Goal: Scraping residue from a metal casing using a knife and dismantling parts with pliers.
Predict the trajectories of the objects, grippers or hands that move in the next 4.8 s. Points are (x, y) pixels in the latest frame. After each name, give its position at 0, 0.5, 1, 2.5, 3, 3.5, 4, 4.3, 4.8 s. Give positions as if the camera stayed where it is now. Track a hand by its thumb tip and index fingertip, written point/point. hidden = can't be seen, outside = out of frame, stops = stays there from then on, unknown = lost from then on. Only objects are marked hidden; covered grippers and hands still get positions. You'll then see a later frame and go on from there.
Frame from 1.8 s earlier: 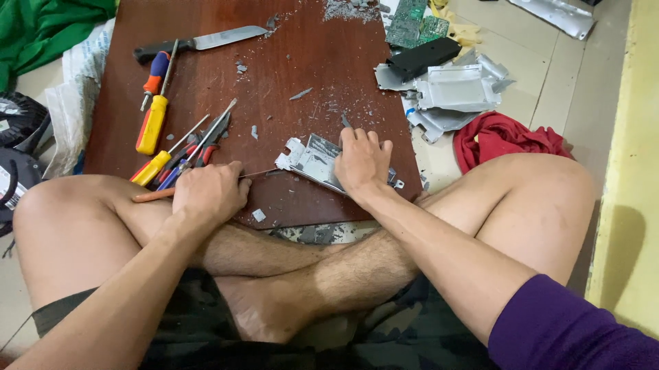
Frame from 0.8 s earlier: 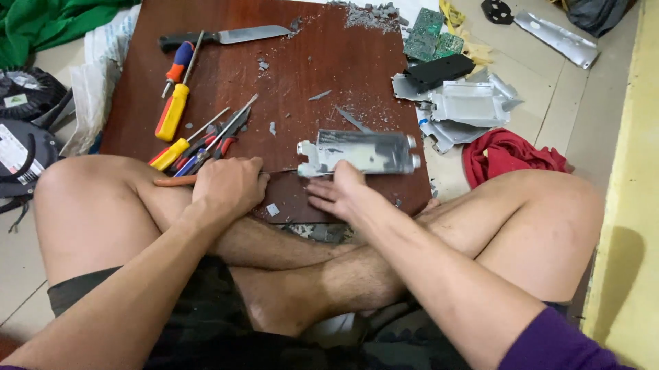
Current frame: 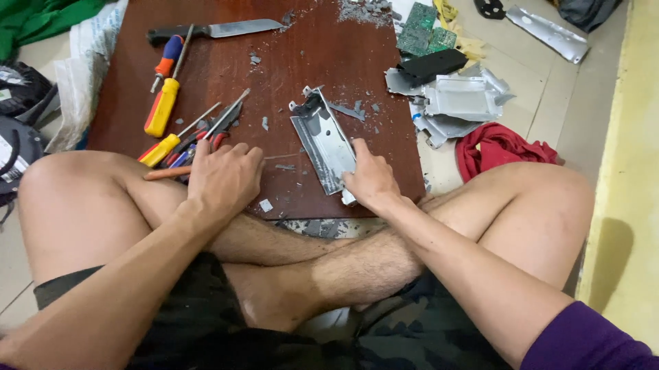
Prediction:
open metal casing with grey residue: (325, 143) (316, 142) (316, 139) (341, 135) stops
wooden-handled knife: (221, 165) (240, 157) (261, 158) (265, 185) stops
blue-handled flat screwdriver: (206, 136) (206, 136) (206, 136) (203, 115) (311, 201) (330, 206) (323, 204) (329, 194) (331, 198)
left hand: (258, 158)/(251, 164) (280, 157)/(269, 157) (290, 154)/(274, 159) (194, 125)/(185, 131) (312, 225)/(314, 199) (330, 232)/(325, 208) (318, 231)/(322, 208) (330, 223)/(328, 196) (340, 236)/(324, 203)
right hand: (346, 176)/(350, 149) (344, 169)/(343, 138) (346, 170)/(344, 141) (353, 171)/(357, 162) (353, 162)/(361, 155) (355, 160)/(362, 154) (353, 161)/(361, 153) (358, 162)/(366, 154) (351, 161)/(361, 153)

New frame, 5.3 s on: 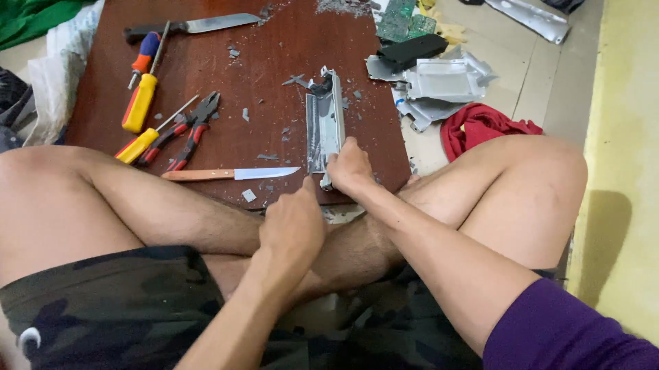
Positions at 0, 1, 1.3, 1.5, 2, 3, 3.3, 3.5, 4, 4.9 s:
blue-handled flat screwdriver: (308, 181) (312, 163) (309, 185) (297, 183) (303, 151) (300, 190) (287, 182) (284, 182) (287, 191) (303, 197)
left hand: (313, 210)/(306, 186) (322, 185)/(311, 165) (316, 224)/(306, 191) (295, 218)/(291, 189) (296, 169)/(299, 170) (284, 212)/(294, 196) (277, 193)/(281, 196) (269, 193)/(274, 196) (273, 207)/(287, 202) (295, 229)/(294, 218)
right hand: (335, 155)/(345, 148) (331, 161)/(341, 158) (333, 159)/(341, 156) (332, 158)/(341, 155) (324, 164)/(333, 159) (338, 156)/(346, 152) (336, 159)/(344, 156) (336, 160)/(344, 157) (336, 159)/(345, 155) (341, 161)/(348, 160)

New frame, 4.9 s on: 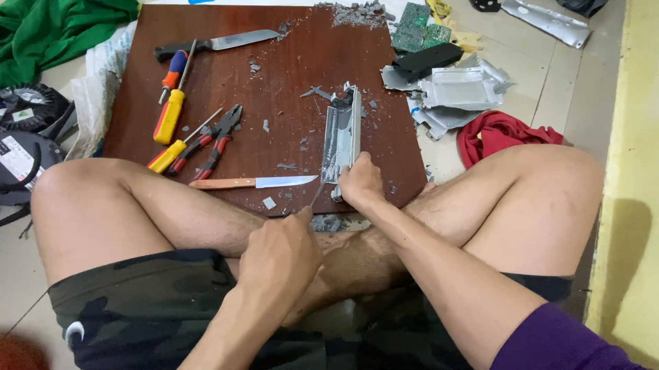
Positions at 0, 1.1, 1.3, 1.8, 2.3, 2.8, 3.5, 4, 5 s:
open metal casing with grey residue: (342, 139) (347, 137) (348, 135) (344, 133) (337, 136) (329, 136) (334, 138) (340, 139) (346, 142)
blue-handled flat screwdriver: (310, 206) (316, 195) (315, 197) (314, 198) (322, 150) (319, 162) (321, 155) (320, 167) (316, 198)
left hand: (302, 238)/(302, 227) (313, 226)/(311, 198) (309, 236)/(311, 202) (315, 237)/(310, 204) (318, 169)/(316, 160) (319, 177)/(314, 175) (320, 176)/(320, 173) (335, 152)/(335, 150) (323, 227)/(317, 206)
right hand: (349, 169)/(356, 168) (347, 166)/(354, 165) (354, 161)/(360, 160) (351, 160)/(357, 160) (338, 172)/(346, 169) (334, 171)/(342, 170) (336, 175)/(345, 174) (344, 175)/(349, 175) (353, 170)/(359, 172)

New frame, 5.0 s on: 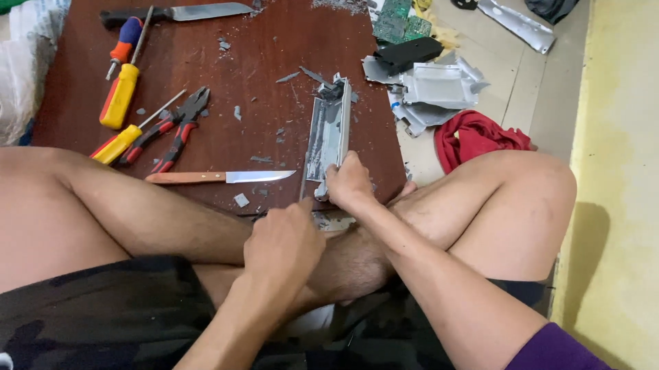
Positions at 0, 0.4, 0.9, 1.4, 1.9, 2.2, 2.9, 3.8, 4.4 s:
blue-handled flat screwdriver: (302, 197) (300, 197) (301, 205) (294, 200) (299, 189) (308, 171) (308, 178) (314, 175) (312, 138)
left hand: (310, 229)/(303, 205) (301, 237)/(292, 205) (274, 180)/(305, 205) (289, 211)/(293, 204) (297, 223)/(297, 198) (303, 197)/(304, 179) (309, 204)/(301, 191) (310, 203)/(308, 184) (303, 154)/(300, 159)
right hand: (336, 164)/(341, 167) (335, 166)/(340, 169) (332, 165)/(338, 169) (332, 164)/(338, 168) (332, 163)/(337, 167) (327, 169)/(335, 170) (331, 165)/(338, 165) (335, 164)/(343, 162) (328, 177)/(336, 174)

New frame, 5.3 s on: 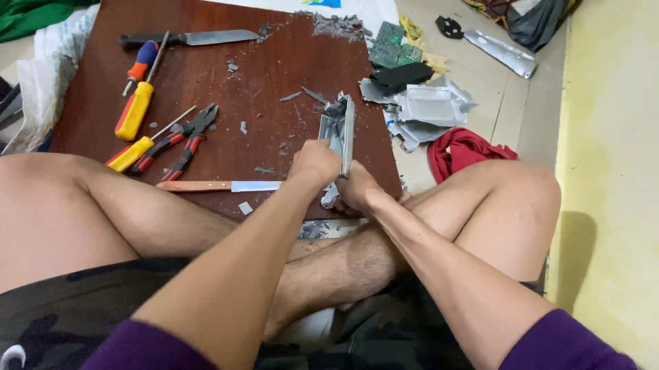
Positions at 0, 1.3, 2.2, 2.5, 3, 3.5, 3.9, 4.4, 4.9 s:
open metal casing with grey residue: (339, 142) (328, 154) (328, 150) (330, 149) (329, 155) (327, 152) (331, 154) (329, 151) (349, 152)
blue-handled flat screwdriver: hidden (326, 158) (325, 153) (329, 157) (331, 166) (328, 153) (330, 156) (323, 192) (282, 160)
left hand: (328, 153)/(331, 143) (319, 189)/(315, 173) (320, 175)/(314, 165) (322, 182)/(315, 172) (322, 202)/(314, 183) (319, 177)/(313, 167) (319, 182)/(315, 174) (308, 221)/(309, 203) (264, 174)/(265, 162)
right hand: (331, 179)/(335, 174) (324, 174)/(343, 167) (328, 173)/(347, 158) (327, 175)/(349, 158) (324, 176)/(350, 164) (326, 175)/(344, 161) (328, 174)/(352, 162) (350, 163)/(351, 151) (354, 163)/(368, 159)

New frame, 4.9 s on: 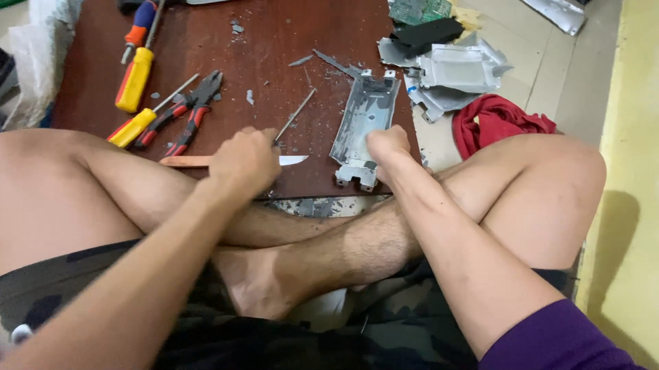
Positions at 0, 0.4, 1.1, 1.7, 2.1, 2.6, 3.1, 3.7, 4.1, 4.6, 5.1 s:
open metal casing with grey residue: (366, 126) (354, 117) (348, 104) (350, 91) (345, 86) (370, 80) (358, 102) (362, 104) (363, 105) (361, 115) (366, 121)
blue-handled flat screwdriver: (281, 134) (337, 153) stops
red and black pliers: (188, 108) (199, 101) (266, 113) (322, 132) (328, 129) (356, 128) (346, 153) (337, 170) (339, 170) (332, 168) (231, 108)
left hand: (273, 150)/(274, 138) (192, 130)/(167, 113) (239, 135)/(227, 138) (296, 143)/(278, 133) (294, 143)/(280, 137) (304, 131)/(291, 136) (308, 166)/(299, 153) (312, 187)/(300, 176) (297, 180)/(295, 174) (296, 186)/(288, 180) (214, 119)/(205, 113)
right hand: (371, 138)/(387, 133) (369, 112)/(380, 121) (367, 102)/(372, 112) (368, 91)/(373, 103) (371, 89)/(376, 100) (393, 65)/(401, 76) (377, 83)/(383, 103) (384, 87)/(383, 104) (380, 87)/(382, 108) (376, 100)/(377, 121) (381, 138)/(393, 122)

